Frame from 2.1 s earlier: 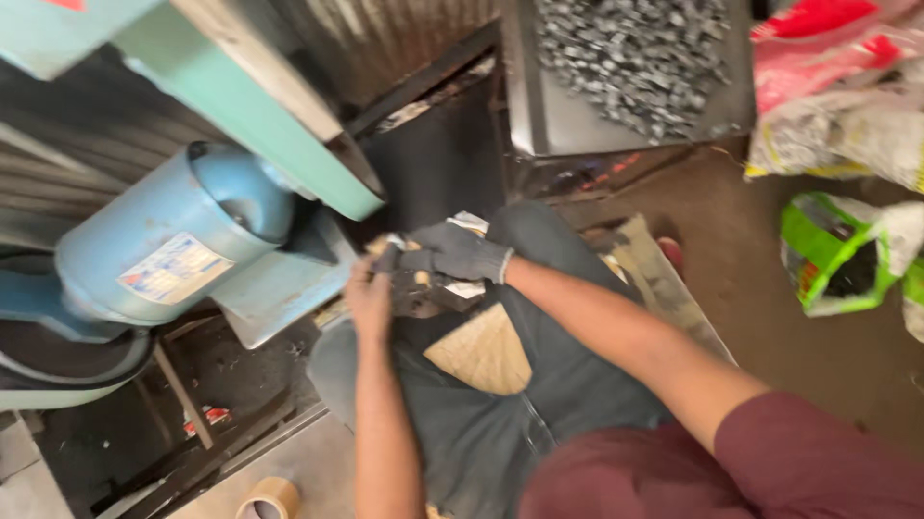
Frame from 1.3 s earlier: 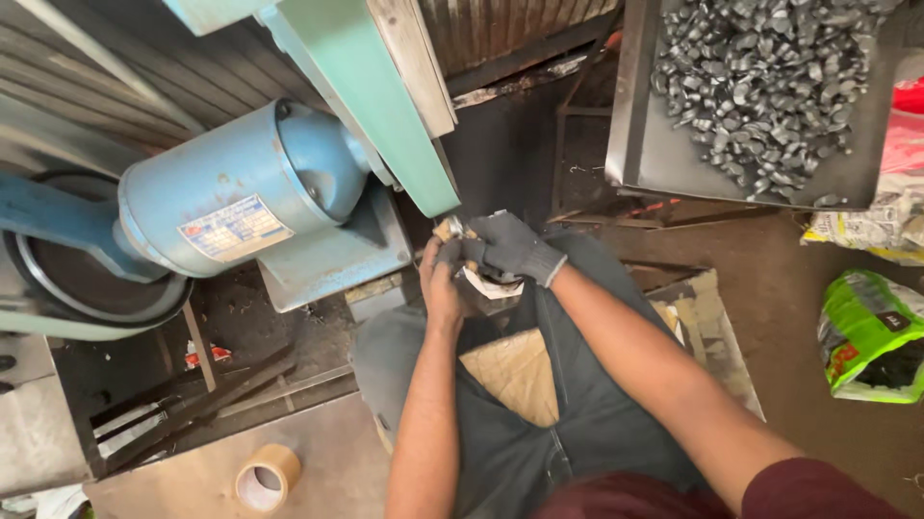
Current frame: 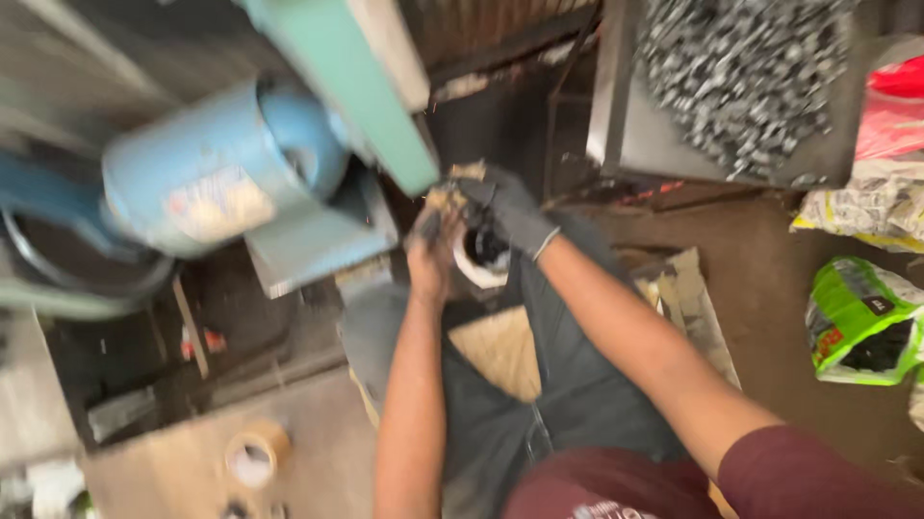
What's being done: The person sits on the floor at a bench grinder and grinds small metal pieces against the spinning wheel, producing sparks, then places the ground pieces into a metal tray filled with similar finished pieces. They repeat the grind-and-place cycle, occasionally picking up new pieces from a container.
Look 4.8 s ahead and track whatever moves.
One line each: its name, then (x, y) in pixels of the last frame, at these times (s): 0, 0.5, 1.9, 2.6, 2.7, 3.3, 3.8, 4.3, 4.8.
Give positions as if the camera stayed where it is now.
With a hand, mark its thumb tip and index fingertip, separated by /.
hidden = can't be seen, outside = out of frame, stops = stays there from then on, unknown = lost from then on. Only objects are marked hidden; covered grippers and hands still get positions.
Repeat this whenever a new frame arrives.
small metal piece: (448, 187) (448, 207) (484, 184) hidden hidden hidden hidden hidden hidden
small metal piece: hidden hidden hidden hidden hidden (470, 238) (443, 197) (463, 217) (446, 183)
left hand: (431, 223)/(439, 197) (430, 228)/(425, 211) (432, 237)/(441, 222) (489, 261)/(487, 238) (485, 259)/(489, 233) (451, 250)/(436, 217) (426, 221)/(437, 205) (445, 236)/(446, 234) (424, 219)/(443, 195)
right hand: (463, 186)/(457, 181) (452, 222)/(457, 214) (485, 185)/(479, 176) (639, 126)/(657, 106) (626, 142)/(653, 119) (470, 261)/(468, 258) (438, 207)/(445, 209) (463, 232)/(455, 205) (457, 170)/(450, 173)

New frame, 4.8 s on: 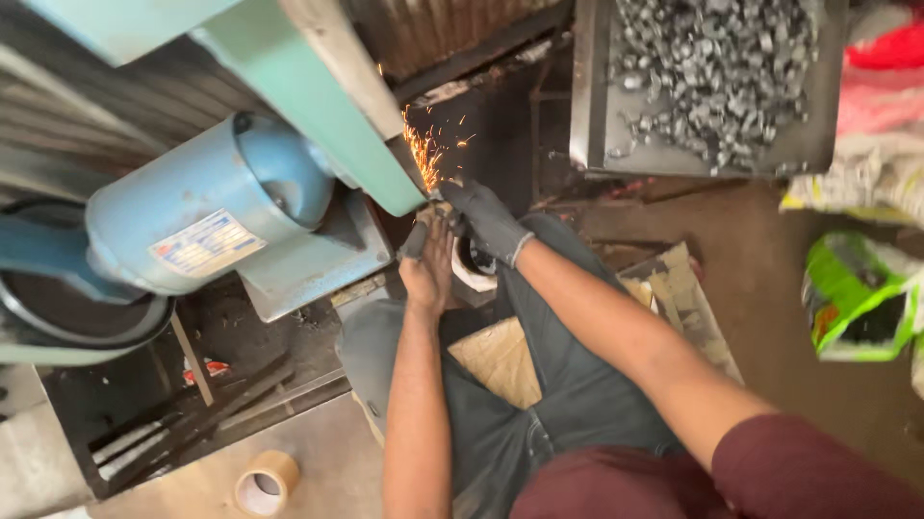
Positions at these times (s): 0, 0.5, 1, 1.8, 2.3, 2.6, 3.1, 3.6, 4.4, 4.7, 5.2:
small metal piece: (435, 196) (441, 227) (419, 213) (432, 200) hidden hidden hidden hidden hidden hidden hidden
small metal piece: hidden hidden hidden hidden hidden hidden (462, 240) (469, 254) (422, 213) (450, 231) (433, 196)
left hand: (415, 234)/(432, 207) (427, 249)/(423, 231) (416, 232)/(415, 224) (414, 239)/(433, 208) (451, 260)/(446, 238) (489, 262)/(486, 236) (457, 253)/(449, 227) (450, 266)/(433, 233) (420, 234)/(424, 215) (432, 253)/(437, 246) (410, 231)/(431, 207)
right hand: (444, 183)/(437, 186) (451, 247)/(453, 244) (431, 223)/(442, 221) (441, 183)/(437, 183) (580, 147)/(599, 136) (610, 123)/(634, 103) (491, 251)/(476, 229) (467, 274)/(469, 268) (426, 232)/(424, 218) (453, 241)/(444, 223) (445, 180)/(437, 189)

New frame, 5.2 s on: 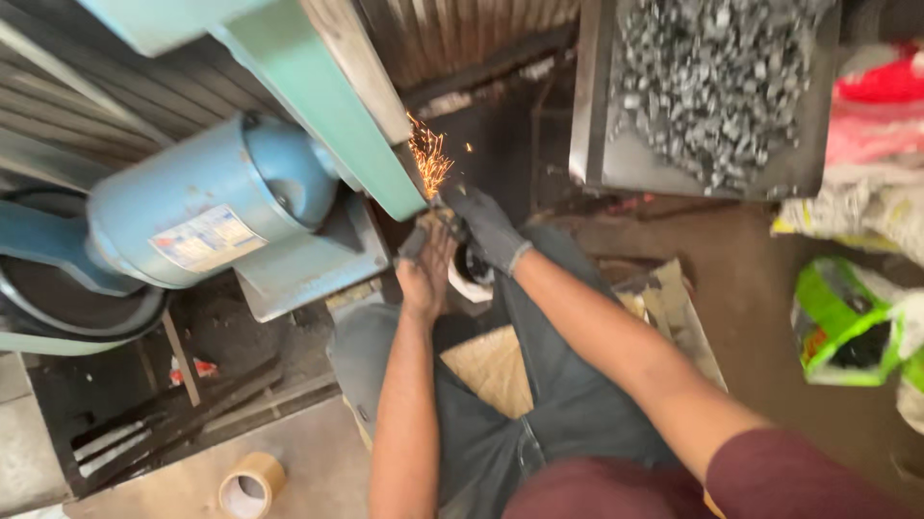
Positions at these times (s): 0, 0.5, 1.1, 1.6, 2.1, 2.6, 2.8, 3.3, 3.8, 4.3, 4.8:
small metal piece: (436, 203) (443, 236) (421, 212) (438, 208) (479, 196) hidden hidden hidden hidden hidden hidden
small metal piece: hidden hidden hidden hidden hidden hidden (482, 229) (428, 235) (426, 216) (447, 240) (427, 203)
left hand: (411, 236)/(432, 213) (426, 258)/(426, 238) (414, 241)/(408, 225) (421, 240)/(431, 222) (415, 254)/(425, 239) (480, 264)/(477, 238) (459, 260)/(458, 232) (418, 255)/(414, 239) (416, 237)/(424, 218) (426, 252)/(431, 253) (409, 232)/(430, 207)
right hand: (448, 188)/(440, 196) (453, 253)/(450, 250) (431, 231)/(434, 227) (448, 209)/(446, 202) (480, 192)/(479, 178) (588, 130)/(596, 106) (496, 226)/(500, 210) (442, 262)/(444, 254) (424, 225)/(429, 221) (450, 249)/(440, 231) (445, 198)/(436, 190)

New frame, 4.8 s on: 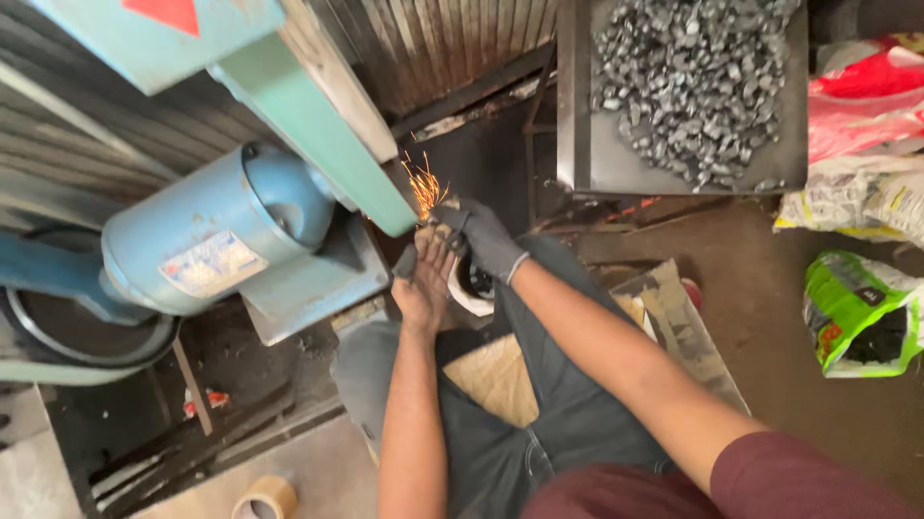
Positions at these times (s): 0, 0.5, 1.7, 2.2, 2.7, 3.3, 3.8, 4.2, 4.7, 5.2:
small metal piece: (426, 221) (438, 251) (432, 222) hidden hidden hidden hidden hidden hidden hidden
small metal piece: hidden hidden hidden hidden hidden (478, 266) (477, 275) (476, 274) (478, 270) (441, 239)
left hand: (410, 250)/(429, 225) (426, 264)/(417, 255) (412, 252)/(429, 235) (441, 279)/(435, 264) (485, 299)/(480, 274) (463, 289)/(454, 254) (461, 289)/(453, 256) (461, 295)/(448, 254) (455, 307)/(442, 252) (438, 278)/(441, 256)
right hand: (442, 214)/(433, 208) (443, 268)/(441, 259) (434, 204)/(430, 201) (561, 133)/(571, 128) (594, 161)/(609, 143) (480, 289)/(483, 246) (484, 290)/(481, 235) (491, 287)/(481, 271) (492, 277)/(482, 263) (458, 231)/(449, 229)

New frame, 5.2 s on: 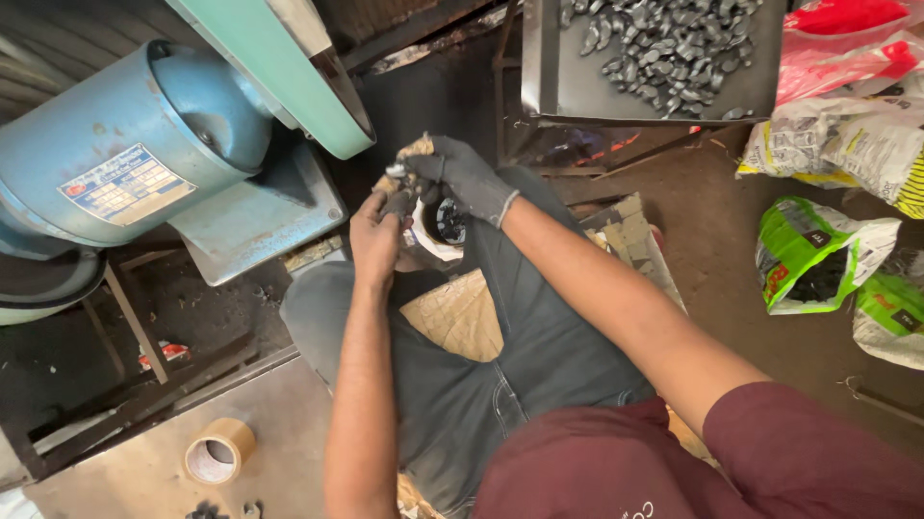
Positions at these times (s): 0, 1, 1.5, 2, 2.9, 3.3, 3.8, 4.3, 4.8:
small metal piece: (397, 170) (383, 155) (423, 186) (422, 188) (416, 186) (399, 175) (388, 152) (409, 178) (418, 190)
left hand: (395, 214)/(399, 190) (369, 205)/(384, 175) (385, 211)/(406, 190) (391, 207)/(410, 192) (415, 205)/(400, 179) (393, 207)/(393, 186) (386, 195)/(395, 168) (382, 209)/(392, 184) (397, 215)/(404, 189)
right hand: (414, 160)/(405, 158) (401, 142)/(392, 139) (439, 187)/(428, 170) (440, 190)/(428, 173) (436, 192)/(425, 167) (415, 172)/(413, 163) (401, 143)/(401, 139) (425, 178)/(416, 157) (438, 190)/(429, 169)

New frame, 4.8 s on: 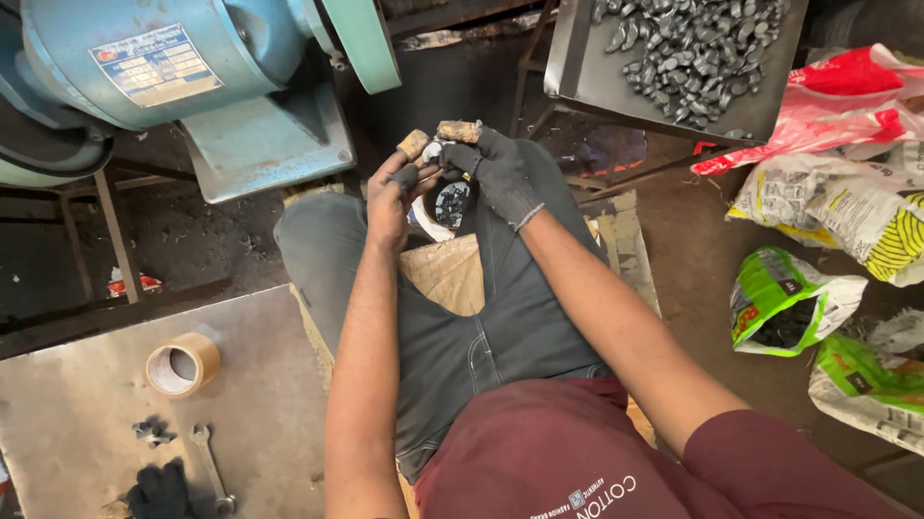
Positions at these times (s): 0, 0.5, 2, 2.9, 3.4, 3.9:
small metal piece: (432, 150) (422, 161) (405, 134) (418, 151) (411, 117) (411, 149)
left hand: (406, 171)/(417, 149) (411, 178)/(403, 144) (387, 170)/(394, 148) (403, 160)/(406, 171) (388, 154)/(405, 139) (393, 173)/(391, 153)
right hand: (451, 151)/(446, 131) (433, 173)/(435, 153) (408, 151)/(419, 158) (421, 154)/(410, 137) (421, 98)/(414, 100) (417, 166)/(423, 159)

